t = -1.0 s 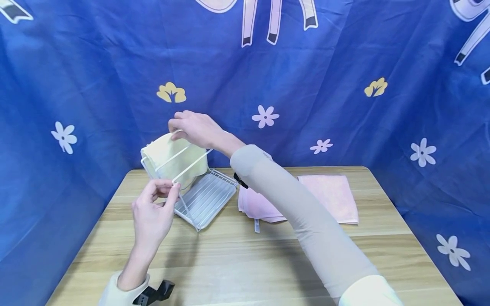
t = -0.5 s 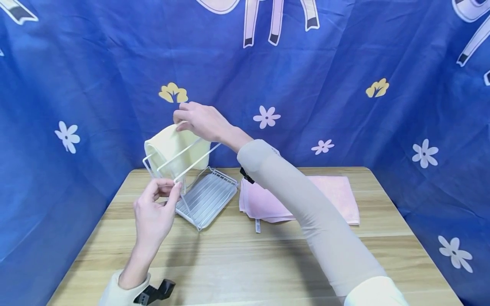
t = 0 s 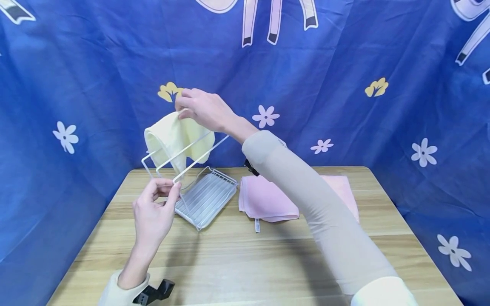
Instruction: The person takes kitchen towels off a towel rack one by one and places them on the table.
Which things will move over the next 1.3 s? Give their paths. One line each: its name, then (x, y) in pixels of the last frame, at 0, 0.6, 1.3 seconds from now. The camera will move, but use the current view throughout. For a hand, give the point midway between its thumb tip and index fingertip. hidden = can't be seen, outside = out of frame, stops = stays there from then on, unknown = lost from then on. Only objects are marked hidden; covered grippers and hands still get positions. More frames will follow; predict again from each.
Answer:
pale yellow kitchen towel: (178, 139) (178, 125) (181, 109)
right hand: (165, 116) (167, 99) (172, 80)

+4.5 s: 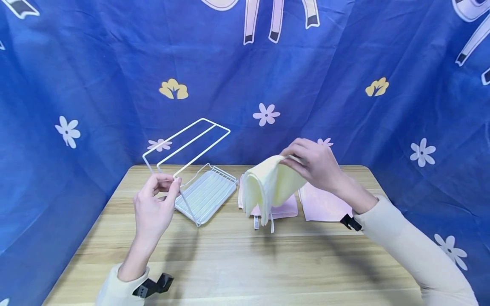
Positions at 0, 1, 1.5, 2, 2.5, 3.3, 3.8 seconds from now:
pale yellow kitchen towel: (273, 183) (277, 222) (276, 245) (273, 259) (269, 254) stops
right hand: (268, 160) (269, 205) (266, 228) (256, 237) (252, 223) (249, 221) (247, 225)

